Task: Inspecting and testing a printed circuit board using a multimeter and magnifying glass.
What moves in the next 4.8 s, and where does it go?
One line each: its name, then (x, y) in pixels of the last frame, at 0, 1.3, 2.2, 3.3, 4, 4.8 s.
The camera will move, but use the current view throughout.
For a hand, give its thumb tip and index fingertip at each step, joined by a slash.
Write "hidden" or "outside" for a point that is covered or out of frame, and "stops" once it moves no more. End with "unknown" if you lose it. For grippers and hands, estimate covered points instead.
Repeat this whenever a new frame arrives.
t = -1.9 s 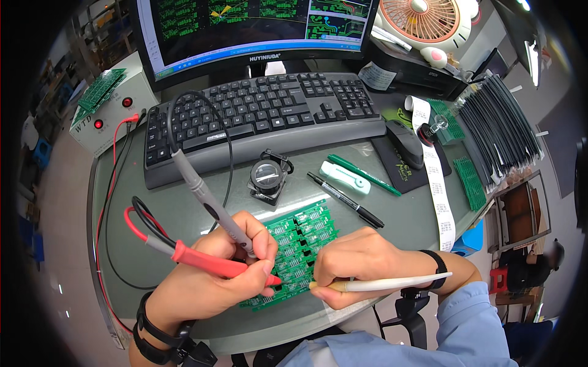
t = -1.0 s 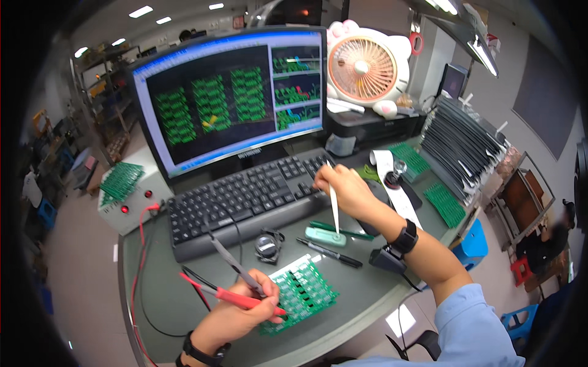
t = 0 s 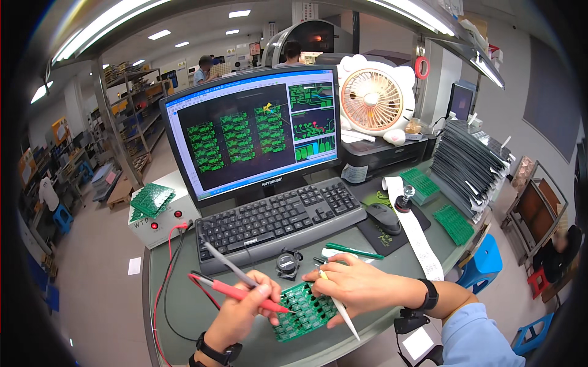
red multimeter probe: (244, 295) (244, 289) (264, 298) (267, 300) stops
gray multimeter probe: (235, 269) (344, 258) (356, 255) (355, 272) stops
white-handled craft knife: (339, 306) (370, 254) (365, 273) (356, 286) stops
left hand: (267, 287)/(267, 291) (267, 288)/(255, 278) (294, 296)/(277, 283) stops
right hand: (331, 324)/(320, 292) (334, 249)/(333, 260) (328, 270)/(342, 269) (322, 285)/(336, 281) stops

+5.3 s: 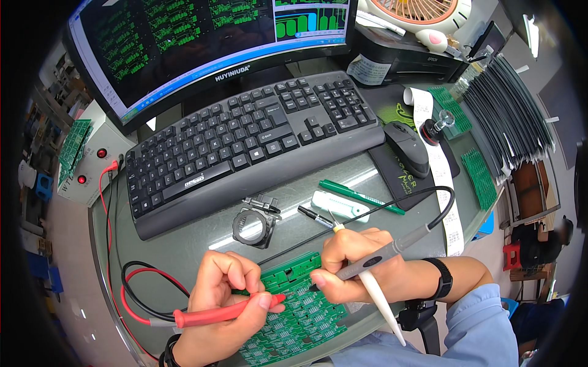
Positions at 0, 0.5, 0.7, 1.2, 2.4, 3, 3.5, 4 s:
gray multimeter probe: (371, 261) (370, 261) (371, 261) (372, 263) (189, 263) stops
white-handled craft knife: (372, 286) (372, 286) (373, 286) (371, 288) (370, 327) (369, 330) (369, 330) hidden
left hand: (270, 294)/(238, 277) (269, 292)/(236, 278) (270, 292)/(236, 277) (270, 294)/(237, 279) (268, 296)/(250, 277) stops
right hand: (312, 279)/(341, 269) (310, 282)/(338, 271) (309, 281)/(337, 271) (310, 280)/(337, 271) (309, 313)/(321, 304) (310, 308)/(327, 304) (310, 308)/(328, 304) unknown

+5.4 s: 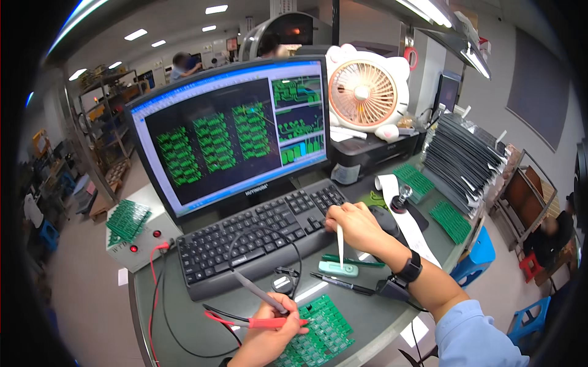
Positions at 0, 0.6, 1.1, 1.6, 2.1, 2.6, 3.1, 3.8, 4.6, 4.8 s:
gray multimeter probe: (260, 293) (256, 291) (277, 288) (341, 267) (357, 271) (368, 293) (368, 296) (370, 299) (336, 286) (287, 291)
white-handled craft knife: (340, 240) (352, 266) (317, 319) (376, 276) (376, 287) (370, 306) (368, 310) (368, 310) (346, 312) (377, 307)
left hand: (297, 316)/(288, 306) (294, 314)/(286, 304) (296, 312)/(292, 298) (294, 319)/(285, 308) (294, 318)/(278, 309) (299, 326)/(280, 315) (301, 327)/(281, 314) (302, 325)/(279, 313) (306, 324)/(295, 293) (304, 326)/(296, 297)
right hand: (328, 223)/(333, 221) (319, 255)/(321, 252) (285, 302)/(287, 289) (338, 278)/(334, 280) (335, 293)/(344, 287) (335, 315)/(348, 305) (331, 318)/(347, 305) (331, 319)/(346, 307) (312, 312)/(317, 296) (325, 321)/(312, 297)

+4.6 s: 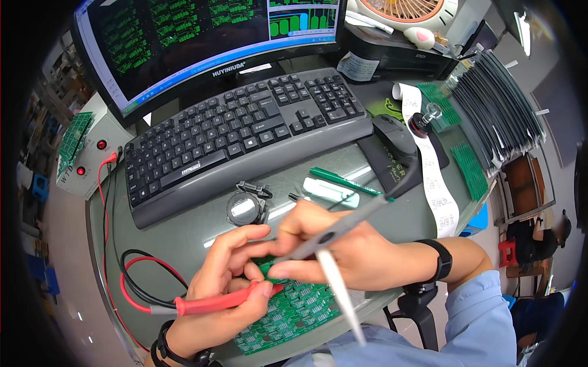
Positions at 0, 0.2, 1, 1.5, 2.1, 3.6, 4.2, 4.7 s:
red multimeter probe: (223, 301) (223, 298) (219, 298) (219, 298) (221, 299) (193, 261) (172, 298) (189, 326)
gray multimeter probe: (326, 237) (249, 230) (198, 234) (197, 233) (198, 235) (163, 214) (157, 269) (198, 342)
white-handled craft knife: (336, 284) (386, 288) (366, 321) (365, 322) (365, 324) (350, 271) (330, 317) (412, 337)
green printed circuit board panel: (286, 301) (286, 301) (286, 301) (286, 301) (286, 301) (273, 310) (275, 331) (464, 299)
left hand: (273, 287)/(261, 236) (269, 289)/(262, 241) (268, 285)/(248, 263) (268, 287)/(249, 264) (268, 288)/(250, 265) (226, 253)/(221, 252) (193, 305)/(230, 315) (207, 345)/(264, 332)
right hand: (282, 277)/(294, 248) (301, 295)/(286, 249) (307, 303)/(321, 296) (307, 299)/(321, 296) (309, 301)/(322, 297) (320, 289)/(310, 231) (317, 318)/(300, 293) outside/(408, 245)

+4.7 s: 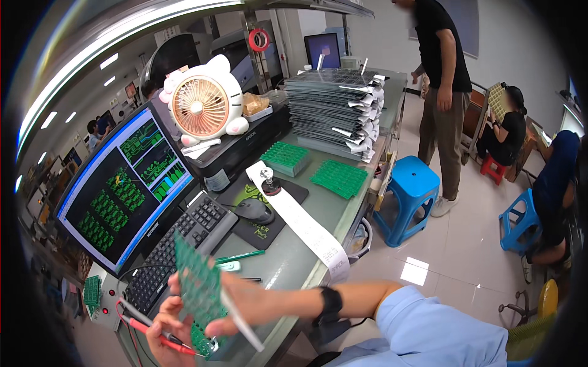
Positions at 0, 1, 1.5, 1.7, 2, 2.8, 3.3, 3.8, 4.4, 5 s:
red multimeter probe: (161, 339) (186, 326) (185, 321) (185, 321) (185, 321) (180, 331) (154, 341) (103, 355) (124, 328) (130, 346)
gray multimeter probe: (150, 324) hidden hidden hidden hidden (168, 339) (157, 336) (142, 329) (121, 316) (126, 335)
white-handled craft knife: (237, 318) (355, 246) (344, 222) (339, 226) (343, 215) (217, 300) (198, 301) (194, 308) (181, 309) (157, 293)
green printed circuit board panel: (198, 283) (335, 178) stops
black folding magnifier: (186, 294) (186, 294) (186, 294) (186, 294) (186, 294) hidden hidden hidden (171, 310) (150, 295)
left hand: (153, 326)/(177, 326) (234, 343)/(234, 329) (329, 282)/(318, 256) (330, 282)/(319, 256) (329, 281)/(316, 256) (180, 338)/(164, 339) (161, 348)/(153, 338) (115, 362)/(116, 349) (124, 331)/(124, 313) (126, 338)/(119, 326)
right hand: (210, 339)/(183, 273) (326, 253)/(316, 243) (321, 238)/(320, 232) (318, 237)/(319, 232) (322, 226)/(325, 219) (172, 295)/(169, 298) (171, 285)/(173, 289) (167, 287)/(169, 292) (169, 314)/(161, 298) (162, 308)/(138, 287)

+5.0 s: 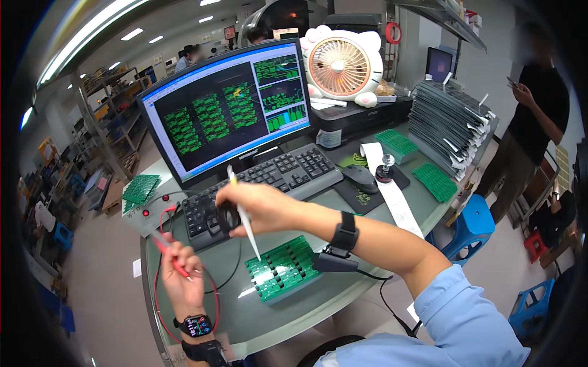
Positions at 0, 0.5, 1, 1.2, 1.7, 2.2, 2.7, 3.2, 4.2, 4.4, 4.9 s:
red multimeter probe: (172, 260) (156, 276) (169, 268) (168, 264) (203, 248) (241, 251) (260, 269) (259, 268) (258, 264) (249, 263) (219, 241)
gray multimeter probe: (168, 246) (141, 270) (151, 259) (151, 255) (192, 242) (218, 249) (244, 265) (246, 264) (247, 257) (239, 255) (209, 233)
white-handled craft knife: (243, 215) (286, 206) (274, 223) (275, 215) (274, 211) (283, 207) (327, 148) (318, 163) (324, 168) (325, 159) (315, 239)
black folding magnifier: (229, 215) (279, 210) (270, 225) (273, 226) (281, 229) stops
left hand: (166, 249)/(165, 234) (150, 261)/(141, 244) (161, 251)/(161, 238) (150, 242)/(158, 242) (169, 231)/(188, 227) (230, 243)/(236, 234) (277, 264)/(280, 260) (279, 262)/(282, 258) (279, 258)/(282, 254) (271, 254)/(276, 250) (221, 225)/(232, 224)
right hand: (238, 232)/(225, 201) (275, 217)/(289, 194) (270, 230)/(285, 208) (269, 214)/(284, 197) (269, 201)/(276, 188) (276, 195)/(280, 184) (311, 138)/(312, 146) (307, 153)/(310, 154) (312, 157)/(316, 158) (325, 152)/(329, 151) (294, 238)/(292, 221)

